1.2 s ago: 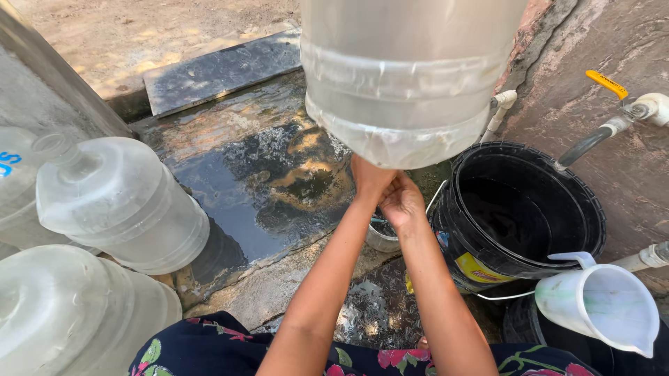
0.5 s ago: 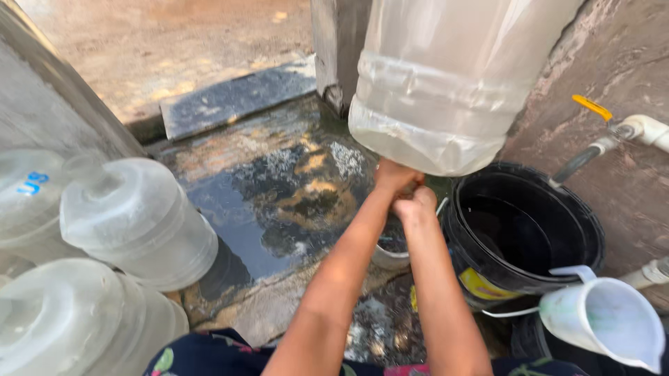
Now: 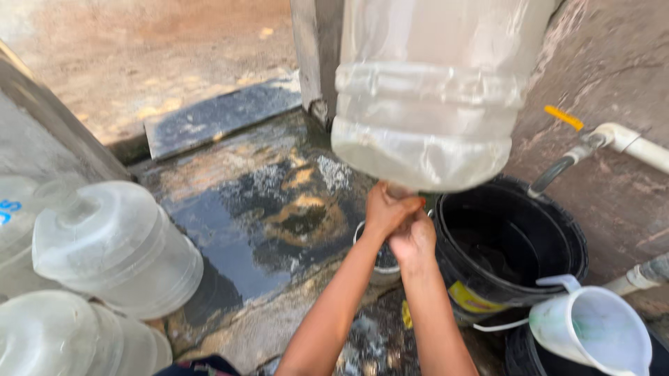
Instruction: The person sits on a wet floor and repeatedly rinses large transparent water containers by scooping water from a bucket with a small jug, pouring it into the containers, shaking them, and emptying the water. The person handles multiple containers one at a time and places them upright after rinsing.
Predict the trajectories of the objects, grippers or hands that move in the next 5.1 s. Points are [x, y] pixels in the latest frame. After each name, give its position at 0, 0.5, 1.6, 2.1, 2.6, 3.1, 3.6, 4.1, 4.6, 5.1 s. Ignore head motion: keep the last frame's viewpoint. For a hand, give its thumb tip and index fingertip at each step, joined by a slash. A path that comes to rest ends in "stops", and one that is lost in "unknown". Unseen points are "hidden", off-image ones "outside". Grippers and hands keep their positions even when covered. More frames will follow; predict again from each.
large clear plastic water container: [434, 78] [420, 116] [418, 197] [363, 229] [333, 253] [317, 253] [352, 227] [311, 172] [313, 257] [275, 282]
left hand: [416, 197]/[403, 181] [388, 214]/[376, 206] [377, 196]/[367, 188] [345, 233]/[326, 219] [317, 258]/[297, 249] [321, 262]/[303, 251] [334, 264]/[317, 251] [339, 220]/[346, 212] [309, 203]/[348, 204] [276, 244]/[328, 227]
right hand: [414, 194]/[400, 184] [399, 195]/[384, 187] [403, 228]/[407, 206] [564, 375]/[561, 354] outside outside outside outside outside outside

